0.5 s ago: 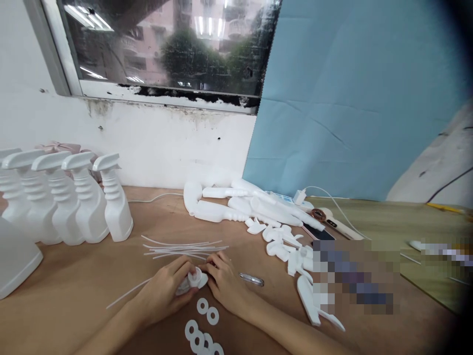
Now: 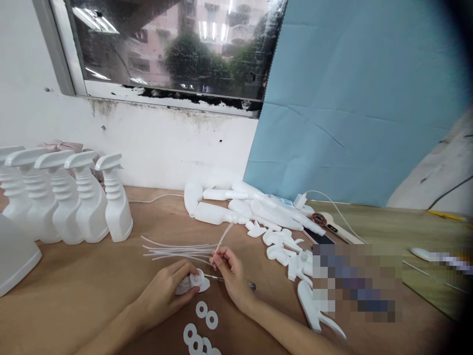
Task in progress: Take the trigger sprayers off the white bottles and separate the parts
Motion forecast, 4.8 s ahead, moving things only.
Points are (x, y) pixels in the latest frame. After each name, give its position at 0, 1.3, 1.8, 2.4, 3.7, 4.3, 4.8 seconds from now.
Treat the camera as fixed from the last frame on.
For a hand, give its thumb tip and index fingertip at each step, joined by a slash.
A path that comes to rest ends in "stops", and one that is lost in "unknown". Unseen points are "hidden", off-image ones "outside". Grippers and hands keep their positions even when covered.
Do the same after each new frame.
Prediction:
white trigger sprayer head: (193, 283) (189, 283) (189, 284) (187, 285) (191, 284) (195, 282) (182, 267)
thin white dip tube: (224, 237) (221, 243) (221, 244) (219, 236) (214, 235) (201, 267) hidden
white plastic bottle: (214, 214) (214, 214) (214, 214) (214, 214) (347, 170) (252, 198) (234, 215)
left hand: (195, 286)/(199, 279) (199, 287)/(199, 282) (198, 286)/(195, 285) (198, 284)/(196, 284) (197, 280)/(194, 280) (197, 288)/(198, 273) (190, 266)/(183, 240)
right hand: (216, 252)/(213, 258) (202, 272)/(199, 277) (197, 268)/(197, 281) (197, 270)/(197, 280) (344, 176)/(347, 169) (243, 216)/(261, 194) (231, 228)/(243, 210)

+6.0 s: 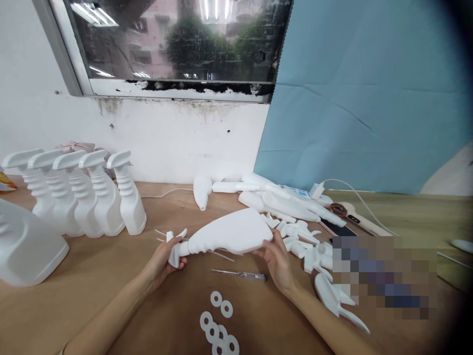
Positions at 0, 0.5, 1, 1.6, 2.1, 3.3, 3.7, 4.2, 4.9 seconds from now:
white trigger sprayer head: (175, 250) (171, 240) (167, 244) (162, 233) (155, 232) (58, 194) (65, 174) hidden hidden
white plastic bottle: (231, 233) (232, 237) (226, 237) (225, 247) (225, 251) (96, 250) (89, 238) (86, 238) (80, 238)
clear-handled screwdriver: (245, 275) (245, 275) (245, 275) (245, 275) hidden (252, 267) (261, 249) (274, 242) (268, 241)
left hand: (183, 236)/(183, 240) (184, 236)/(180, 235) (180, 233)/(176, 238) (178, 230)/(170, 233) (174, 232)/(163, 232) (115, 200)/(112, 203) (105, 228)/(84, 211) unknown
right hand: (265, 237)/(262, 229) (263, 235)/(274, 240) (258, 245)/(257, 220) (252, 255)/(253, 235) (256, 238)/(249, 253) (248, 267)/(241, 260) (263, 251)/(254, 248) (269, 240)/(264, 234) (267, 228)/(267, 211)

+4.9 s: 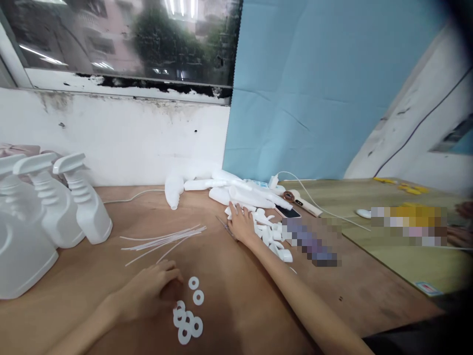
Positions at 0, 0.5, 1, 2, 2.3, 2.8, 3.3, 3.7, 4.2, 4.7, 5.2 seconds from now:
white trigger sprayer head: (232, 212) (207, 225) (187, 252) (182, 261) (179, 267) stops
white ring washer: (180, 308) (180, 308) (180, 308) (182, 258) (182, 261) (181, 258) (180, 261) (182, 258) (180, 258) (178, 259) (176, 260)
thin white dip tube: hidden hidden hidden hidden hidden hidden hidden (167, 244) (172, 248) (200, 214) (192, 217)
left hand: (177, 302)/(183, 291) (189, 282)/(204, 272) (196, 295)/(192, 287) (177, 256)/(175, 258) (182, 269)/(181, 264) (179, 267)/(180, 264) (179, 271)/(180, 269) (178, 267)/(180, 263) (176, 266)/(180, 262) (178, 267)/(180, 261) (180, 267)/(182, 255)
right hand: (232, 218)/(231, 203) (211, 233)/(209, 211) (191, 260)/(182, 246) (183, 269)/(180, 252) (182, 273)/(185, 267) (182, 272)/(184, 270) (181, 277)/(184, 254) (200, 245)/(190, 238) (193, 237)/(188, 240) (184, 241)/(184, 244) (181, 249)/(181, 249)

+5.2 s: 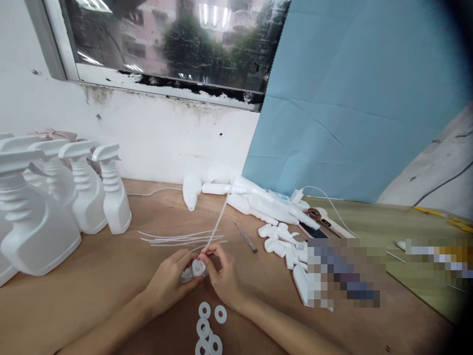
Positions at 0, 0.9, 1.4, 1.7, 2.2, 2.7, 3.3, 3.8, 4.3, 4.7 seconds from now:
white trigger sprayer head: (194, 270) (194, 269) (185, 253) (169, 236) (164, 233) (166, 234) (171, 233) (167, 238) (166, 232) (167, 231)
thin white dip tube: (217, 223) (211, 222) (188, 221) (180, 210) (180, 201) (197, 208) (186, 215) hidden hidden hidden
white plastic bottle: (191, 191) (191, 191) (191, 191) (191, 189) (205, 190) (267, 141) (238, 178) (226, 221) (228, 220) (227, 225)
left hand: (200, 275)/(202, 261) (200, 274)/(200, 269) (194, 255)/(184, 247) (176, 234)/(174, 227) (171, 228)/(170, 223) (175, 234)/(175, 225) (175, 231)/(169, 217) (169, 227)/(172, 239) (181, 235)/(177, 231) (183, 234)/(175, 225)
right hand: (204, 255)/(204, 255) (203, 260)/(198, 266) (210, 224)/(208, 219) (194, 195)/(197, 194) (210, 196)/(206, 198) (243, 153)/(244, 157) (203, 201)/(208, 195) (180, 239)/(182, 231) (187, 234)/(189, 230) (189, 232)/(191, 230)

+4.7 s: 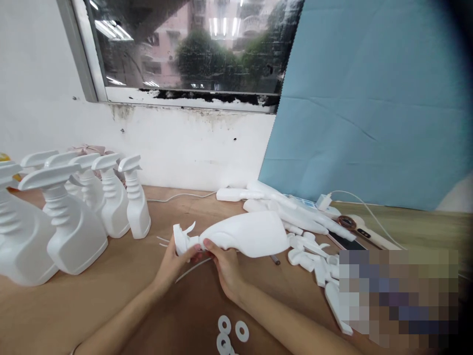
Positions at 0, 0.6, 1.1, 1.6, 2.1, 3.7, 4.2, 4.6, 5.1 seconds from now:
white trigger sprayer head: (184, 239) (188, 243) (180, 243) (186, 259) (185, 241) hidden hidden (89, 183) (89, 183)
white plastic bottle: (245, 234) (248, 234) (244, 231) (238, 227) (258, 219) hidden hidden (110, 246) (110, 246)
white plastic bottle: hidden hidden hidden hidden hidden hidden (304, 218) (305, 216) (201, 219)
left hand: (200, 243)/(192, 233) (203, 247)/(197, 246) (194, 239)/(197, 249) (201, 261)/(200, 254) (195, 230)/(202, 244) unknown
right hand: (206, 241)/(208, 238) (208, 241)/(211, 240) (203, 244)/(206, 242) (207, 241)/(212, 245) (215, 239)/(216, 234) (248, 207)/(245, 209) (292, 227)/(292, 209) (292, 218)/(293, 204) (208, 230)/(205, 215)

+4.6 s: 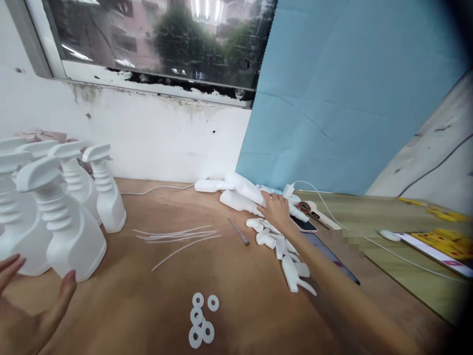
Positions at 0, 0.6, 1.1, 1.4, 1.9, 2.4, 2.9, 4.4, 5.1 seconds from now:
clear-handled screwdriver: (240, 233) (240, 233) (240, 233) (240, 233) (240, 233) (240, 233) (240, 233) (240, 233) (215, 219)
white plastic bottle: (270, 202) (178, 209) stops
white ring washer: (198, 300) (198, 300) (203, 288) (194, 257) (189, 248) (188, 250) (190, 250) (189, 256) (187, 261)
white trigger sprayer head: (255, 225) (255, 225) (255, 225) (247, 218) (193, 255) (195, 254) (195, 252) (191, 258) (191, 259)
right hand: (260, 205)/(261, 192) (186, 219)/(183, 205) unknown

